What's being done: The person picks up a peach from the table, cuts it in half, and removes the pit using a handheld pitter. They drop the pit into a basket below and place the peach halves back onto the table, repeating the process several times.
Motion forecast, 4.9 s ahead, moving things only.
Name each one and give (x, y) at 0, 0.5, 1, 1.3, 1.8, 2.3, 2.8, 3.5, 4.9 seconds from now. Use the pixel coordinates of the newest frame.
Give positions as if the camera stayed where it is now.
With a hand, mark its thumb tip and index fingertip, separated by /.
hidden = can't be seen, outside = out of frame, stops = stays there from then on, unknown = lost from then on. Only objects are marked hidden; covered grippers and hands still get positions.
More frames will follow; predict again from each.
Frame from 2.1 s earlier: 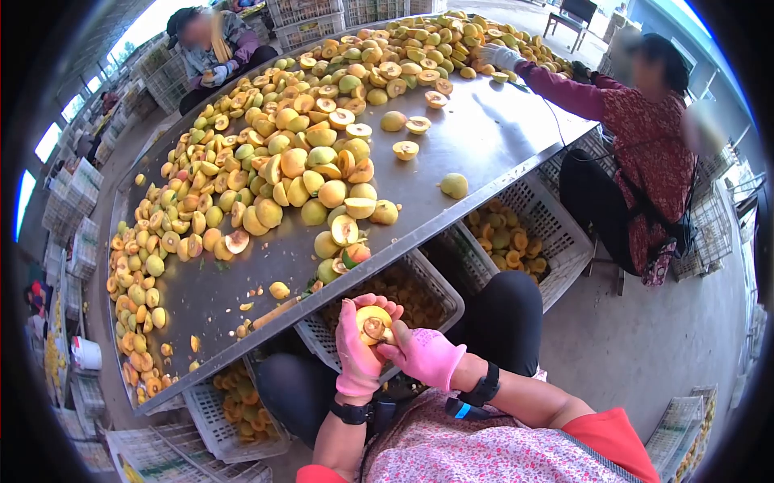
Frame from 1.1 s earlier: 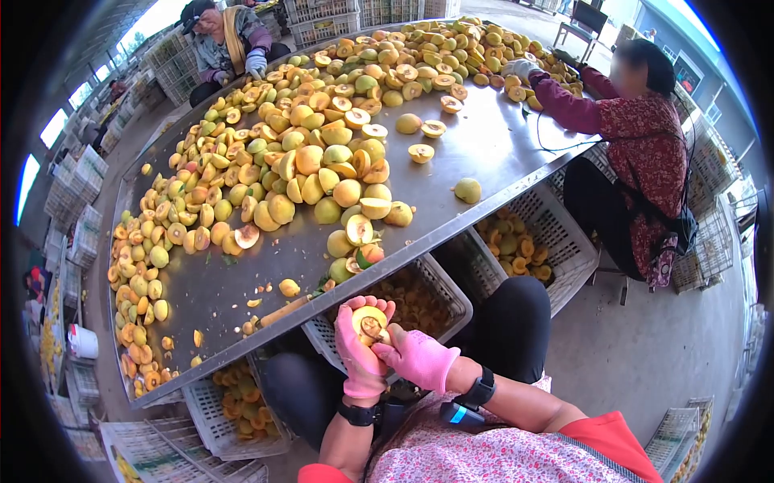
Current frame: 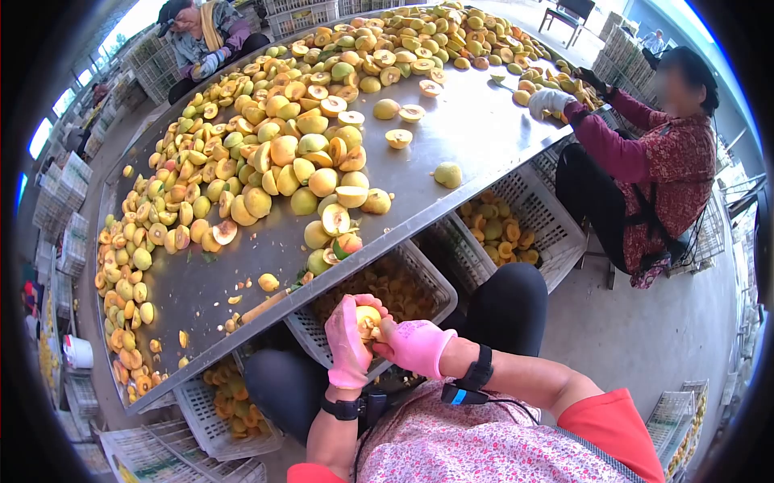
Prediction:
metal loop pitter with wooden handle: (379, 334) (375, 338) (377, 349) (375, 351) (378, 354) (383, 345) (400, 329) (394, 317) (370, 328)
yellow peach half: (368, 322) (360, 323) (371, 336) (368, 335) (374, 340) (366, 321) (247, 373) hidden hidden
pale yellow peach half: (335, 219) (335, 219) (335, 219) (335, 219) (335, 219) (335, 219) (335, 219) (332, 213) (356, 311)
left hand: (351, 296)/(372, 303) (326, 308)/(356, 304) (349, 307)/(375, 325) (343, 307)/(372, 324) (347, 303)/(382, 334) (321, 301)/(364, 302) (220, 354)/(229, 342) (342, 216)/(327, 204) (316, 274)/(366, 299)
right hand: (374, 348)/(389, 336) (368, 347)/(378, 352) (373, 356)/(394, 375) (371, 357)/(384, 378) (378, 359)/(390, 379) (391, 351)/(394, 377) (392, 340)/(404, 347) (392, 329)/(397, 330) (367, 335)/(369, 347)

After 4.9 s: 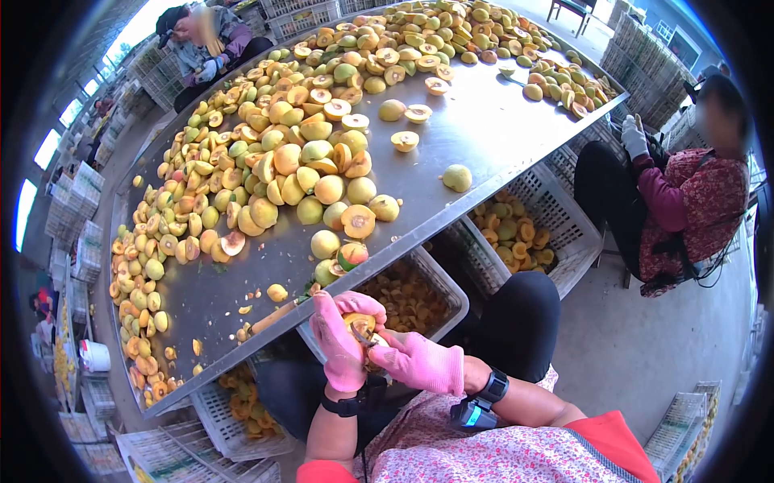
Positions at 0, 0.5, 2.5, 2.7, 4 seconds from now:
metal loop pitter with wooden handle: (375, 342) (384, 344) (407, 306) (409, 301) (383, 335)
yellow-green peach half: (324, 244) (324, 244) hidden (324, 296) (373, 316)
left hand: (318, 292)/(369, 315) (340, 285)/(390, 325) (304, 276)/(346, 280) (312, 281)/(355, 284) (326, 301)/(368, 307)
right hand: (371, 350)/(375, 359) (388, 345)/(394, 373) (398, 317)/(396, 301) (402, 323)/(404, 305) (376, 347)/(381, 350)

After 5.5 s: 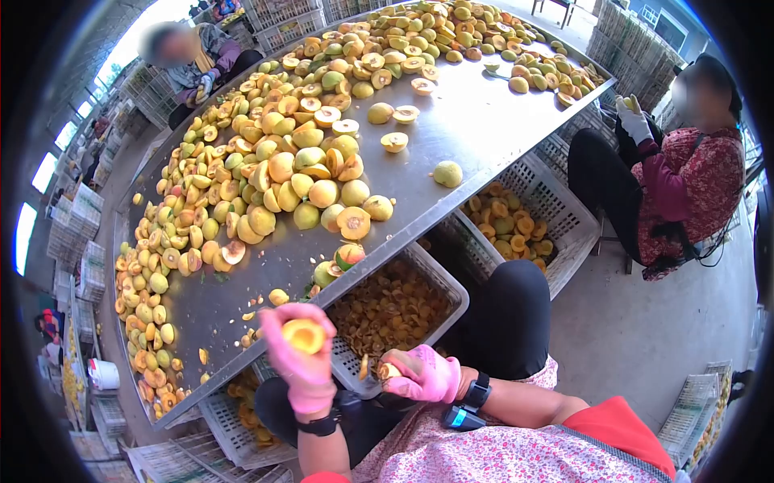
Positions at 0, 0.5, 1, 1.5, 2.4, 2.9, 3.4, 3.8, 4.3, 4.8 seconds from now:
metal loop pitter with wooden handle: (387, 371) (399, 340) (392, 342) (390, 332) (401, 337) (400, 348) (389, 356) (388, 358) (399, 375) (406, 367)
greenish peach half: (327, 273) (327, 273) (327, 270) (332, 295) (384, 324) (381, 336) (374, 344) (374, 346) (389, 363) (328, 369)
left hand: (259, 316)/(300, 321) (307, 295)/(306, 272) (322, 285)/(331, 253) (311, 277)/(354, 283) (361, 312)/(391, 316) (359, 329)/(383, 320) (343, 334)/(375, 328) (350, 340)/(375, 334) (353, 343)/(394, 350) (286, 356)/(321, 352)
right hand: (383, 385)/(383, 370) (398, 348)/(403, 329) (392, 355)/(397, 340) (385, 349)/(394, 341) (396, 348)/(406, 348) (400, 353)/(406, 376) (386, 370)/(399, 363) (386, 372)/(399, 366) (398, 380)/(408, 395) (404, 373)/(402, 385)

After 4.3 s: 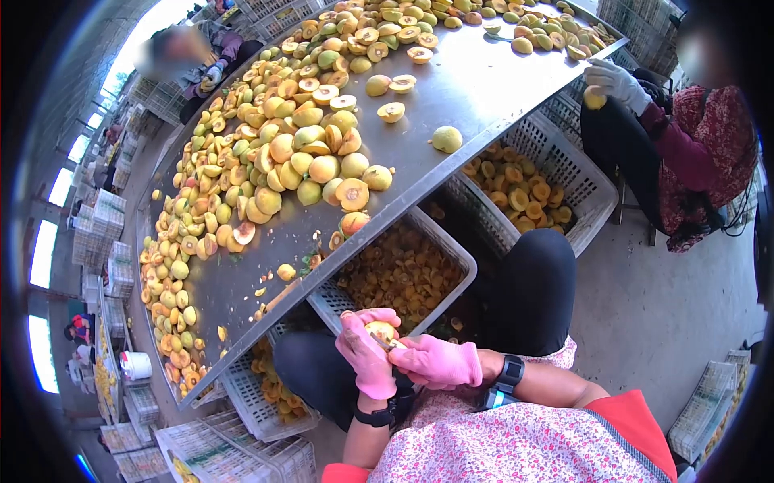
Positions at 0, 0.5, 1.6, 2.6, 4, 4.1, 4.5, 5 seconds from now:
metal loop pitter with wooden handle: (393, 345) (399, 337) (392, 303) (391, 339) (380, 361) stops
greenish peach half: (381, 333) (322, 338) hidden hidden hidden hidden hidden hidden
yellow-orange peach half: (352, 194) (352, 194) (352, 279) (375, 327) (367, 351) stops
left hand: (341, 312)/(388, 319) (280, 326)/(315, 322) (324, 256)/(350, 250) (329, 304)/(377, 307) (322, 337)/(368, 340) (322, 338)/(368, 343) (326, 334)/(376, 336) (330, 327)/(376, 341)
right hand: (390, 350)/(403, 366) (395, 344)/(397, 355) (388, 317)/(402, 307) (385, 354)/(398, 348) (383, 367)/(400, 386) (386, 365)/(401, 388) (384, 366)/(401, 384) (383, 371)/(403, 390)

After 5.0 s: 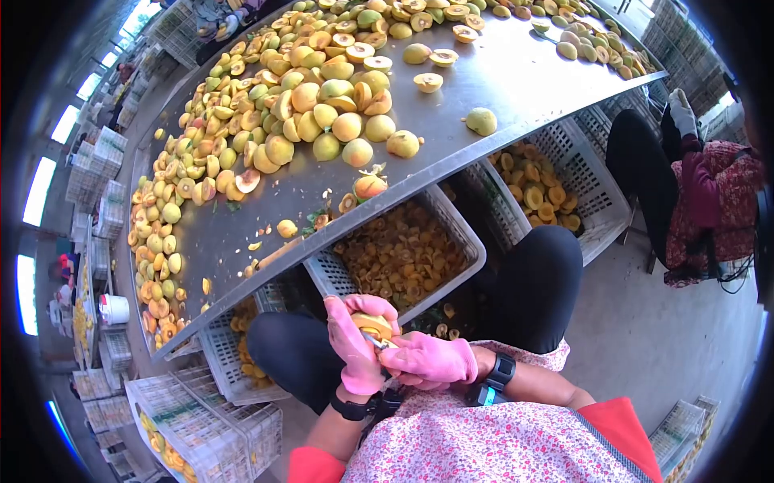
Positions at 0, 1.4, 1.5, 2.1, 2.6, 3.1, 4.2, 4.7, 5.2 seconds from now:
metal loop pitter with wooden handle: (382, 344) (422, 301) (423, 304) (405, 291) (394, 312) (397, 331) (387, 288) (381, 317) (404, 268)
red-blushed peach half: (370, 186) (377, 180) (369, 188) (340, 257) (374, 297) (378, 314) (268, 319) (273, 345) hidden
left hand: (334, 296)/(381, 318) (372, 192)/(380, 180) (362, 195)/(377, 183) (302, 237)/(354, 229) (343, 286)/(377, 275) (335, 289)/(387, 295) (214, 325)/(262, 293) (236, 350)/(258, 324) (372, 163)/(377, 140)
right hand: (384, 351)/(400, 375) (419, 315)/(433, 306) (419, 316)/(432, 307) (396, 311)/(407, 293) (386, 329)/(408, 319) (387, 344)/(397, 350) (369, 311)/(368, 301) (362, 338)/(362, 331) (398, 286)/(402, 274)

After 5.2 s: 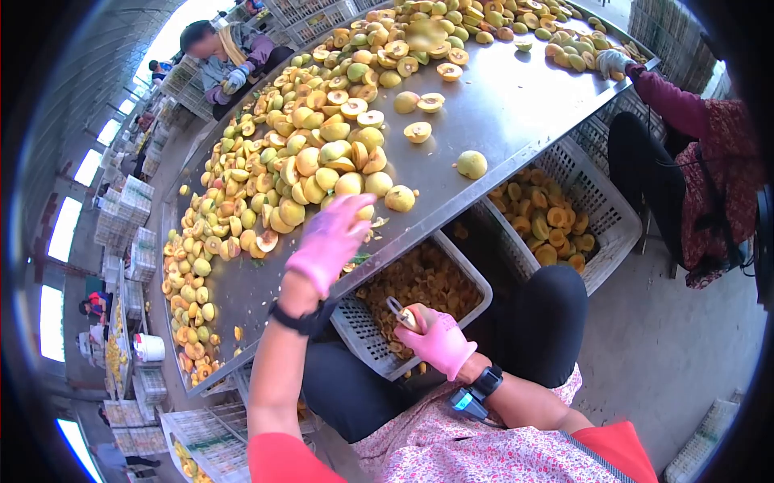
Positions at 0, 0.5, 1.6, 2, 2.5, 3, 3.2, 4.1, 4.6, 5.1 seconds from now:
metal loop pitter with wooden handle: (405, 316) (413, 318) (342, 326) (347, 322) (350, 337) (386, 339) (384, 336) (377, 320) (363, 327) (370, 331)
yellow peach half with stem: (400, 198) (365, 219) (318, 313) (327, 309) (335, 319) (308, 317) hidden hidden hidden hidden
large yellow peach half: (291, 213) (291, 213) (291, 213) (291, 213) (291, 213) (291, 213) (291, 213) (311, 286) (351, 320) (360, 324)
left hand: (365, 227)/(368, 204) (355, 203)/(373, 198) (278, 302)/(323, 290) (288, 306)/(332, 291) (299, 311)/(347, 305) (264, 304)/(313, 305) (230, 341)/(230, 337) (285, 266)/(321, 261) (316, 301)/(356, 297) (327, 299)/(368, 305)
right hand: (400, 333)/(404, 322) (405, 332)/(407, 328) (337, 341)/(347, 323) (340, 337)/(356, 322) (344, 344)/(355, 350) (379, 333)/(380, 358) (415, 336)/(430, 324) (372, 335)/(388, 326) (354, 342)/(372, 328) (365, 344)/(384, 333)

